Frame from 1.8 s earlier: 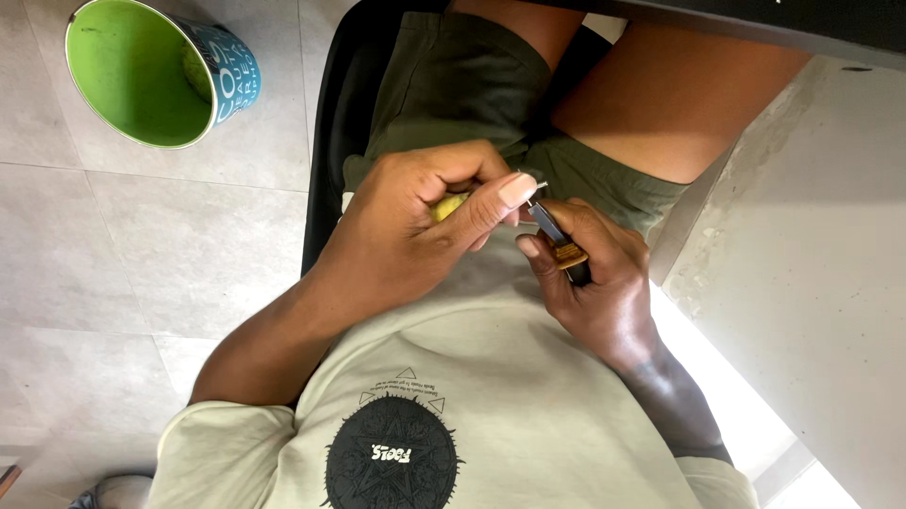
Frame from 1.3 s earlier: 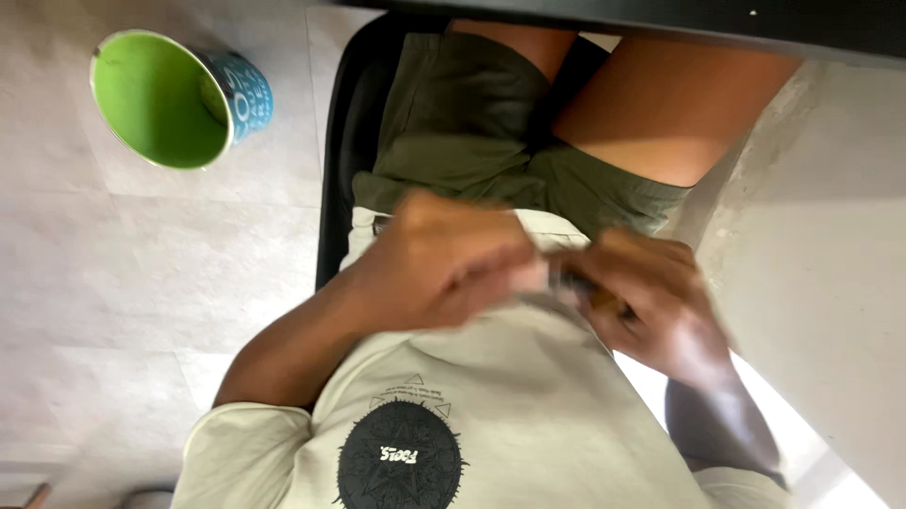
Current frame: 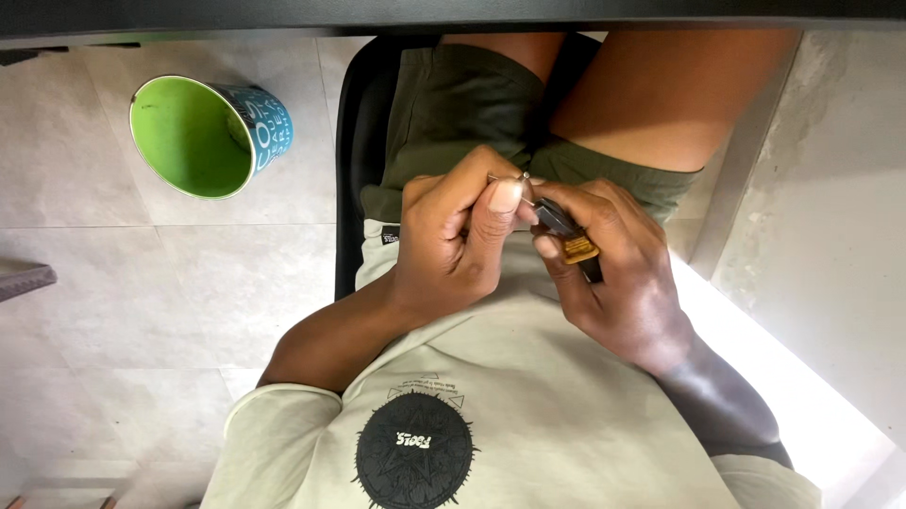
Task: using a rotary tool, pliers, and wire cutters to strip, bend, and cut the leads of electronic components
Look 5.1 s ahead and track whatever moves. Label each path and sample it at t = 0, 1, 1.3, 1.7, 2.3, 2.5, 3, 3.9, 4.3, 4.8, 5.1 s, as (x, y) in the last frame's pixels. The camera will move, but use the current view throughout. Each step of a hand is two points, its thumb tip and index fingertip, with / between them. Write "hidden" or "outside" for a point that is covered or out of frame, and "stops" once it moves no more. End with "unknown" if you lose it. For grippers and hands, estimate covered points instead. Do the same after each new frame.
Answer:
yellow and black needle-nose pliers: (576, 245) (597, 230) (607, 227) (604, 227) (609, 216) (613, 218) (573, 237) (554, 233) (547, 250) (543, 268) (535, 274)
small yellow-handled tool with metal shaft: hidden (495, 214) (488, 225) (486, 224) (497, 215) (502, 214) (443, 222) (387, 241) (412, 257) (415, 271) (407, 279)
small electronic component with wire leads: (518, 181) (522, 179) (530, 184) (524, 186) (514, 162) (513, 167) (451, 219) (392, 236) (415, 251) (416, 263) (408, 271)
left hand: (507, 185)/(521, 212) (506, 163)/(511, 223) (518, 160)/(515, 233) (518, 165)/(510, 240) (492, 184)/(510, 163) (502, 190)/(507, 167) (428, 219)/(437, 202) (372, 227)/(394, 242) (393, 242)/(412, 252) (395, 250)/(410, 262) (396, 261)/(403, 266)
right hand: (541, 239)/(538, 192) (553, 221)/(557, 189) (564, 213)/(557, 190) (565, 208)/(557, 190) (608, 185)/(564, 180) (609, 175)/(568, 175) (552, 190)/(540, 182) (585, 201)/(506, 169) (560, 207)/(488, 179) (537, 219)/(487, 193) (534, 250)/(479, 202)

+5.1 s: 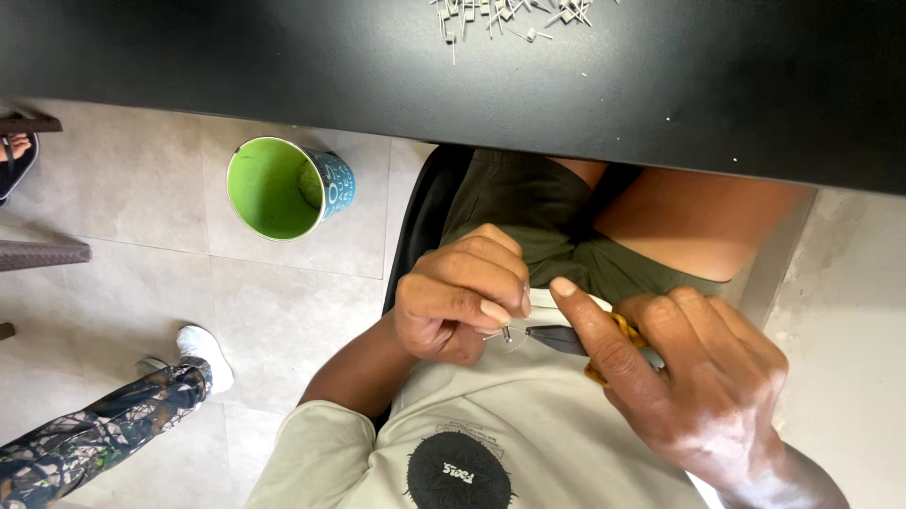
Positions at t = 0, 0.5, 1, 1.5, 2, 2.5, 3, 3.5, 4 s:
yellow and black needle-nose pliers: (604, 345) (599, 338) (599, 339) (602, 338) (600, 340) (622, 348) (588, 353) (588, 353) (582, 369)
small yellow-handled tool with metal shaft: (505, 332) (501, 341) (516, 348) (522, 345) (523, 342) (526, 352) (526, 345) (522, 341) (490, 366)
small electronic component with wire leads: (507, 327) (502, 334) (515, 343) (520, 340) (520, 337) (526, 333) (525, 326) (523, 325) (491, 357)
left hand: (498, 317)/(504, 322) (496, 319)/(495, 330) (515, 336)/(514, 336) (514, 327)/(524, 336) (519, 331)/(523, 334) (528, 346)/(518, 334) (519, 328)/(512, 327) (515, 326)/(511, 325) (486, 345)/(490, 346)
right hand: (606, 326)/(563, 282) (601, 317)/(557, 278) (597, 302)/(556, 282) (602, 300)/(559, 280) (599, 310)/(560, 281) (642, 322)/(593, 292) (610, 339)/(559, 296) (602, 334)/(558, 298) (585, 335)/(540, 314)

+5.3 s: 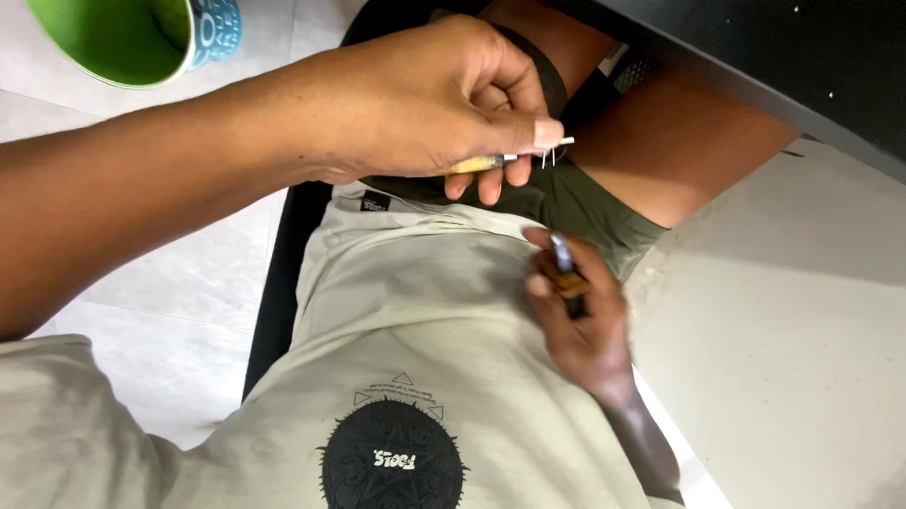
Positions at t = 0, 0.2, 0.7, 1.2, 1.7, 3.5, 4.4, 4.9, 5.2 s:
yellow and black needle-nose pliers: (569, 280) (536, 239) (524, 229) (507, 234) (518, 228) (579, 232) (661, 289) stops
small yellow-handled tool with metal shaft: (484, 163) (487, 185) (482, 200) (522, 187) (525, 184) (508, 191) outside (889, 251) (834, 244)
small electronic component with wire leads: (549, 148) (547, 173) (531, 182) (525, 189) (520, 189) (620, 179) hidden outside outside
left hand: (563, 135)/(525, 163) (563, 159)/(529, 180) (547, 167)/(516, 178) (536, 176)/(505, 185) (535, 177)/(494, 185) (598, 181)/(586, 179) unknown
right hand: (538, 274)/(537, 231) (521, 250)/(524, 204) (514, 242)/(525, 200) (504, 247)/(515, 210) (517, 245)/(525, 209) (538, 259)/(543, 219) unknown

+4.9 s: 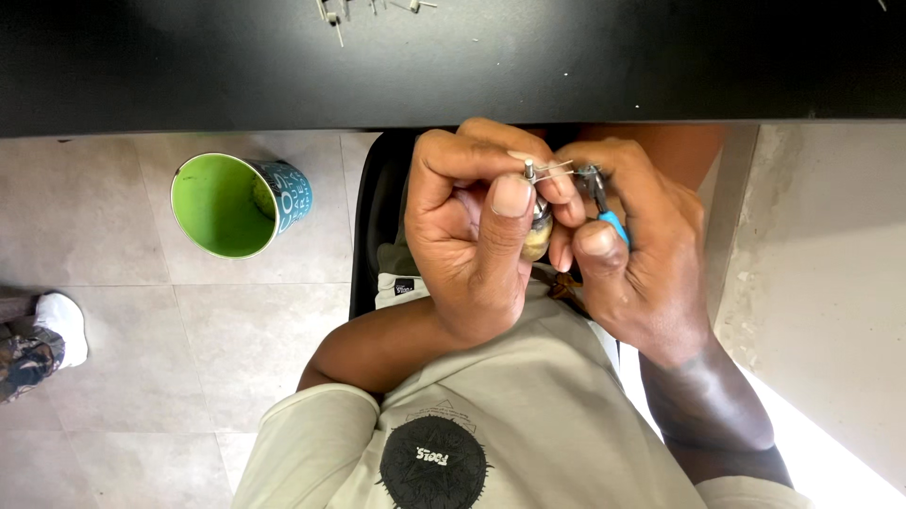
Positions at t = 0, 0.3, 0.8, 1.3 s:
small electronic component with wire leads: (535, 173) (536, 175) (538, 168) (556, 166)
left hand: (511, 187)/(516, 170) (514, 186)/(517, 176) (517, 179)/(521, 175) (536, 178)/(534, 174)
right hand: (601, 239)/(554, 179) (588, 242)/(543, 179) (590, 244)/(553, 205) (607, 251)/(556, 192)

